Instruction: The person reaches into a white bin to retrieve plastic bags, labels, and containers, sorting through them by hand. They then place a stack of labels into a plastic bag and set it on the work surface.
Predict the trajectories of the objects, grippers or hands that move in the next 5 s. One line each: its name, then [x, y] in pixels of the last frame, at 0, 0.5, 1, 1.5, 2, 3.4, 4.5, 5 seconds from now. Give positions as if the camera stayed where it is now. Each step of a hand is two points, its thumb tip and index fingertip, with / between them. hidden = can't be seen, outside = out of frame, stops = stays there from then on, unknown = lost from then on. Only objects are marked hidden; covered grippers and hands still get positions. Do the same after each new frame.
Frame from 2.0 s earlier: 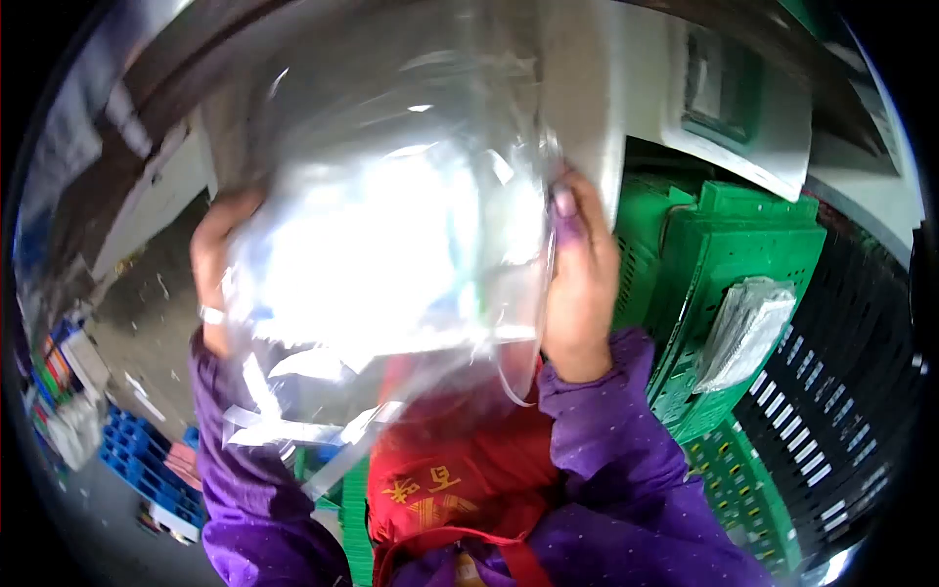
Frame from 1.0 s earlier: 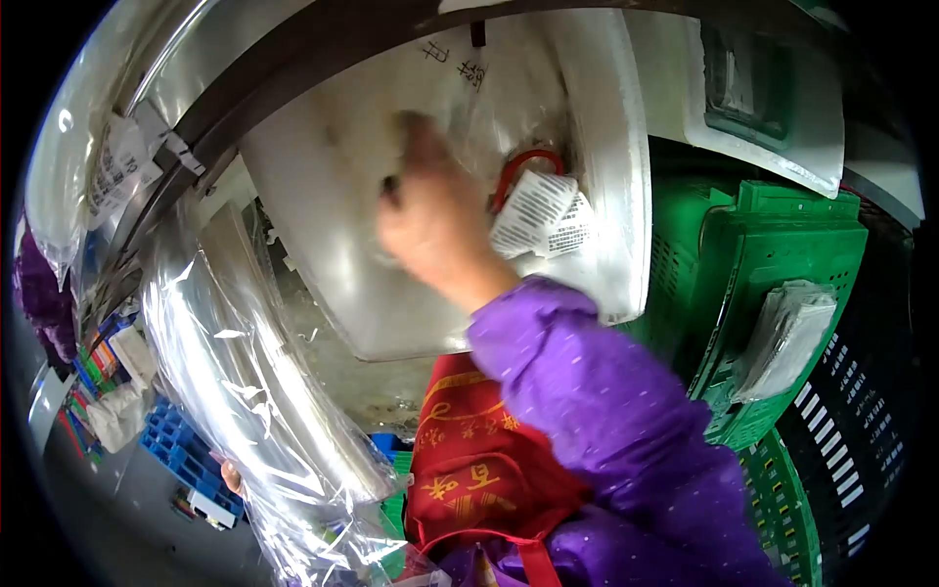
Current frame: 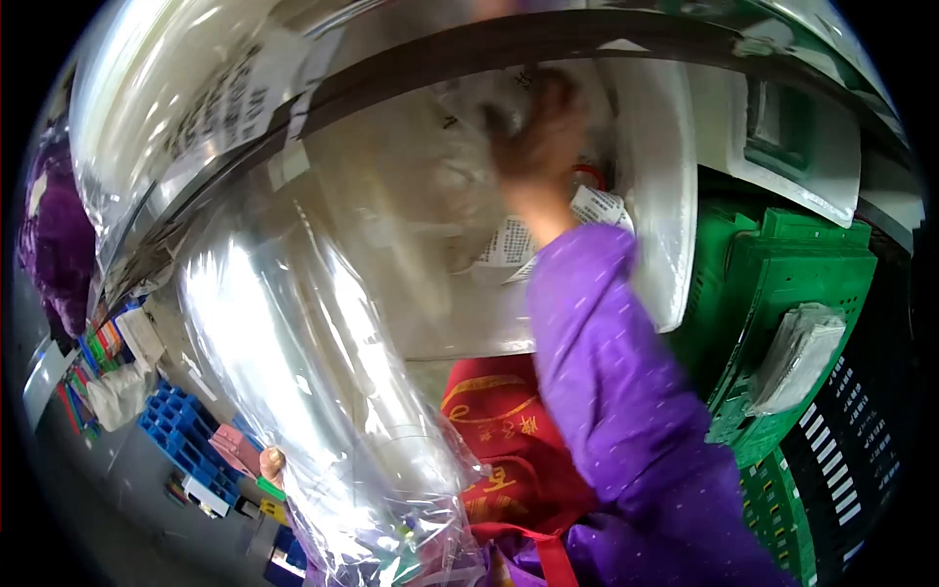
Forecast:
large pack of clear plastic bags: [323, 389] [346, 378] [367, 368] [416, 359] [428, 368] [393, 376] [380, 417] [383, 403]
thin pack of clear plastic bags: [448, 191] [485, 190] [560, 215] [780, 354] hidden hidden hidden hidden
small pack of clear plastic bags: hidden hidden hidden hidden hidden hidden [390, 189] [528, 255]
left hand: [278, 456]/[293, 419] [289, 458]/[306, 417] [312, 439]/[337, 391] [343, 406]/[347, 345] [368, 404]/[363, 360] [348, 445]/[348, 393] [355, 501]/[352, 459] [373, 490]/[362, 442]
right hand: [490, 109]/[537, 72] [533, 105]/[542, 88] [534, 121]/[549, 83] [846, 475]/[859, 375] unknown

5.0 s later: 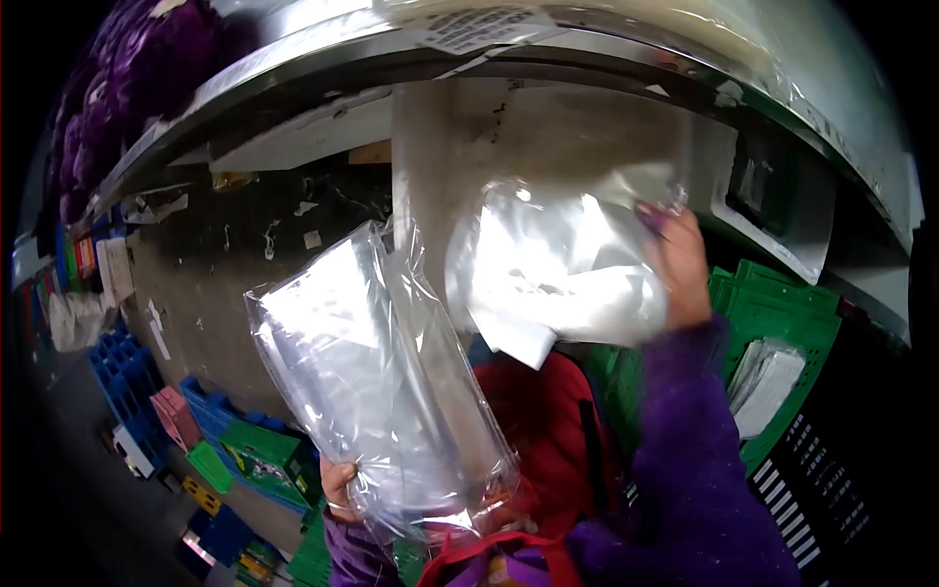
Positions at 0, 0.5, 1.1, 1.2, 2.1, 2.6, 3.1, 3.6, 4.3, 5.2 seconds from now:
large pack of clear plastic bags: [379, 382] [377, 339] [382, 334] [383, 329] [386, 329] [394, 332] stops
small pack of clear plastic bags: [560, 264] [406, 399] [415, 392] [417, 387] [416, 389] [421, 387] [420, 384] [419, 382] [423, 385] [429, 386]
bag pack with black handwriting: [510, 148] [510, 148] [510, 148] [510, 148] [505, 162] [513, 127] [515, 133] [511, 126] [519, 125] [604, 274]
left hand: [348, 469]/[344, 418] [391, 437]/[388, 398] [386, 410]/[387, 380] [386, 408]/[387, 379] [394, 413]/[394, 384] [388, 409]/[391, 382] [391, 410]/[395, 382] [392, 407]/[395, 380] [390, 409]/[395, 382] [393, 419]/[400, 389]
right hand: [648, 206]/[644, 187] [497, 409]/[473, 376] [559, 65]/[550, 54] [522, 62]/[508, 46] [487, 111]/[493, 84] [549, 143]/[569, 157] [551, 171]/[565, 177] [549, 191]/[557, 192] [537, 170]/[535, 168] [658, 346]/[657, 305]

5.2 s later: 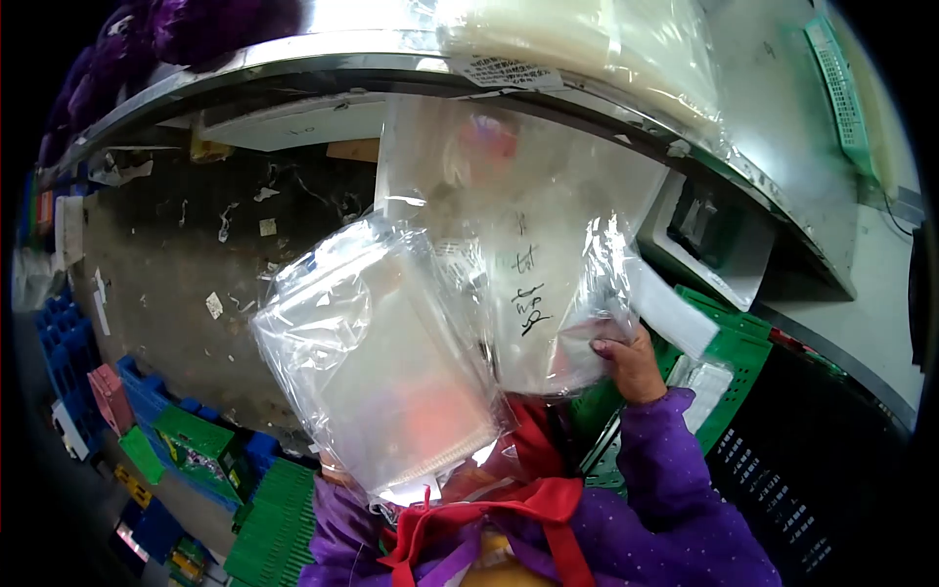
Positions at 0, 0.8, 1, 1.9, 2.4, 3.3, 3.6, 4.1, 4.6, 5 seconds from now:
large pack of clear plastic bags: [359, 316] [491, 244] [496, 216] [480, 220] [480, 220] [480, 220] [480, 220] [491, 250] [525, 282] [536, 256]
small pack of clear plastic bags: [384, 374] [500, 227] [504, 208] [492, 213] [485, 216] [485, 216] [485, 216] [495, 249] [525, 292] hidden
bag pack with black handwriting: [550, 286] [668, 338] [684, 370] [727, 253] [797, 13] [797, 13] [797, 13] hidden hidden hidden
empty clear plastic wrapper: hidden hidden hidden [746, 434] [755, 455] [560, 468] [400, 401] [443, 300] [453, 304] [447, 293]
soft clear plastic bag pack: hidden hidden hidden hidden hidden hidden hidden [536, 160] [508, 196] [501, 159]
left hand: [353, 400]/[359, 373] [442, 250]/[445, 225] [428, 221]/[422, 198] [804, 255]/[780, 187] unknown
right hand: [599, 345]/[599, 311] [730, 429]/[740, 397] [744, 454]/[757, 423] [769, 468]/[770, 455] [775, 498]/[773, 489] [548, 505]/[539, 467] [551, 193]/[571, 153] [537, 235]/[546, 211] [512, 145]/[521, 127] [553, 135]/[539, 135]

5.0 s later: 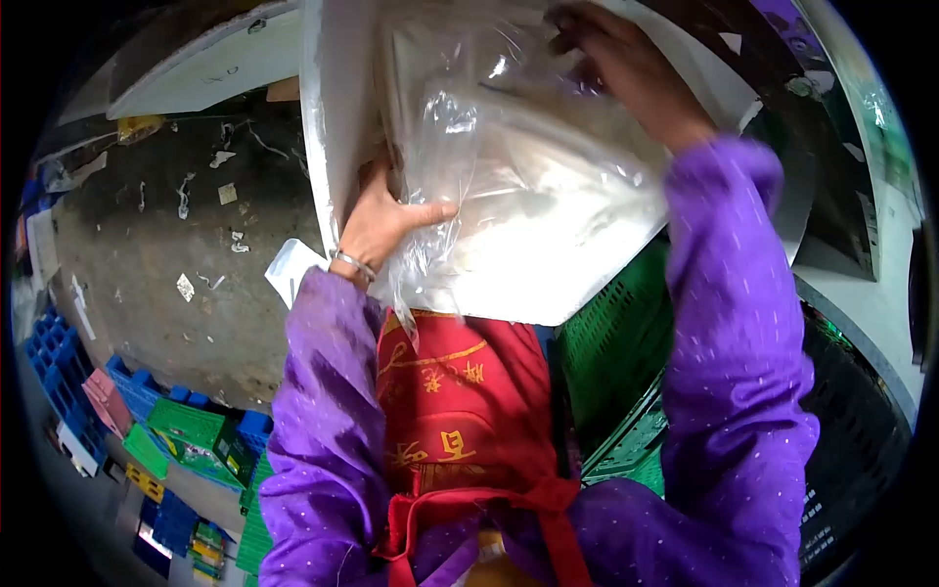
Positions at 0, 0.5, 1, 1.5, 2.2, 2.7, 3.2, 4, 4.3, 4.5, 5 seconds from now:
large pack of clear plastic bags: [536, 198] [581, 307] [583, 302] [576, 298] [581, 295] [572, 295] [568, 293] [568, 281] [564, 278] [559, 274] [553, 271]
empty clear plastic wrapper: [423, 257] [375, 316] [370, 320] stops
white paper sheet: hidden hidden hidden hidden hidden hidden hidden [647, 73] [656, 125] [642, 116] [633, 109]
soft clear plastic bag pack: [491, 66] [514, 84] [472, 147] [472, 198] [458, 135] [466, 126] [468, 192] [466, 73] stops
left hand: [452, 212]/[408, 146] [470, 314]/[481, 262] [457, 315]/[476, 264] [463, 326]/[476, 269] [461, 323]/[472, 270] [458, 325]/[472, 267] [468, 326]/[473, 287] [467, 330]/[475, 272] stops
right hand: [572, 30]/[548, 32] [632, 169]/[623, 157] [564, 161]/[555, 147] [570, 194]/[553, 177] [560, 51]/[554, 4] [546, 117]/[540, 105] [576, 187]/[569, 181] [636, 79]/[636, 29] [665, 92]/[666, 77] [688, 91]/[668, 69] [668, 104]/[657, 66]

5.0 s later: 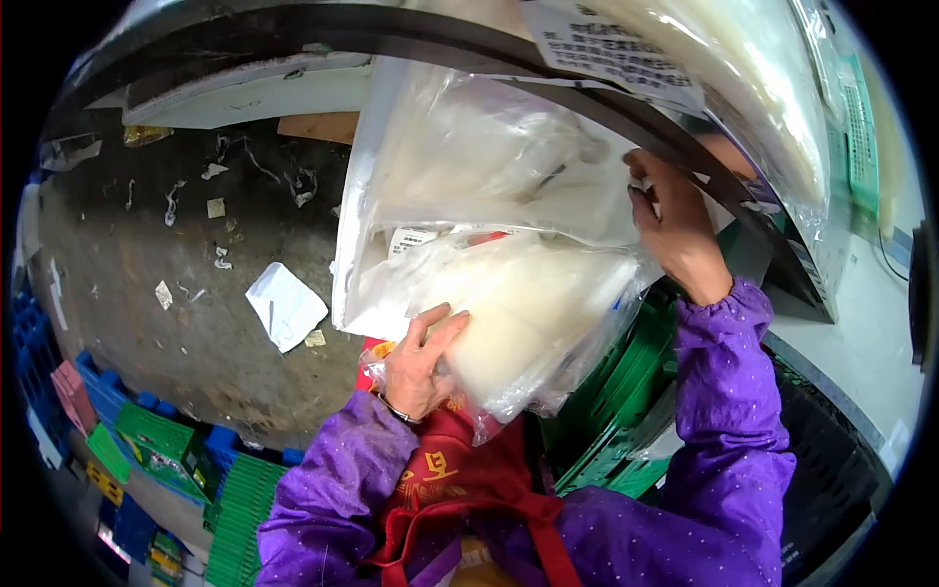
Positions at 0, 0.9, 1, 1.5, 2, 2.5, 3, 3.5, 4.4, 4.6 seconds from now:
large pack of clear plastic bags: [531, 326] [552, 267] stops
empty clear plastic wrapper: [376, 361] [428, 332] [454, 359] [627, 493] [627, 563] [640, 579] [676, 559] [661, 582] [683, 575] [701, 559]
white paper sheet: [609, 198] [722, 373] [721, 389] [726, 422] [710, 477] [740, 516] [788, 473] [795, 474] [787, 497] [778, 523]
left hand: [457, 365]/[465, 317] [437, 295]/[366, 224] [470, 338]/[391, 251] [641, 480]/[666, 406] [674, 527]/[679, 505] [662, 563]/[687, 565] [689, 546]/[704, 535] [711, 543]/[729, 522] [697, 554]/[720, 558] [708, 552]/[723, 547]
right hand: [638, 194]/[635, 163] [801, 414]/[808, 399] [793, 414]/[798, 400] [789, 422]/[787, 417] [774, 434]/[761, 424] [754, 493]/[745, 467] [770, 493]/[768, 491] [786, 503]/[795, 466] [789, 496]/[796, 478] [810, 510]/[818, 489]

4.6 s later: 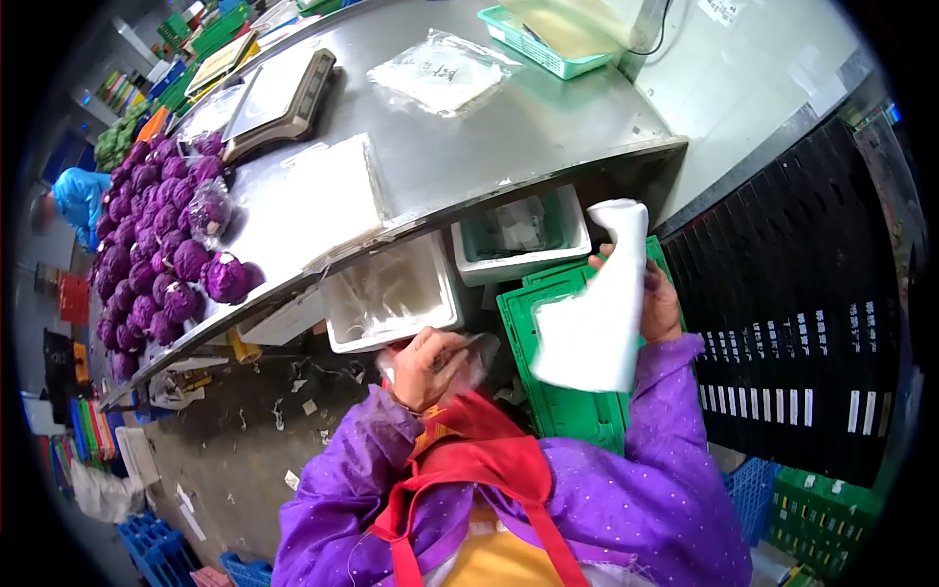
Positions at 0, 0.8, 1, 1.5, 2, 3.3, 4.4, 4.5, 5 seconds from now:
empty clear plastic wrapper: [467, 364] [374, 222] [390, 218] [401, 195] [403, 221] [298, 467] [290, 407] [263, 418] [167, 409]
white paper sheet: [599, 308] [451, 144] [464, 139] [477, 130] [478, 160] [277, 434] [287, 407] [261, 416] [166, 409]
left hand: [460, 355]/[460, 344] [377, 188]/[374, 193] [390, 188]/[386, 194] [397, 157]/[398, 162] [391, 173]/[393, 179] [277, 435]/[291, 424] [288, 404]/[301, 397] [265, 413]/[272, 409] [156, 417]/[163, 415]
right hand: [643, 265]/[620, 248] [526, 113]/[523, 120] [523, 108]/[524, 118] [546, 116]/[546, 122] [559, 158]/[556, 162] [273, 433]/[270, 419] [275, 412]/[272, 400] [252, 422]/[247, 413] [219, 404]/[226, 405]

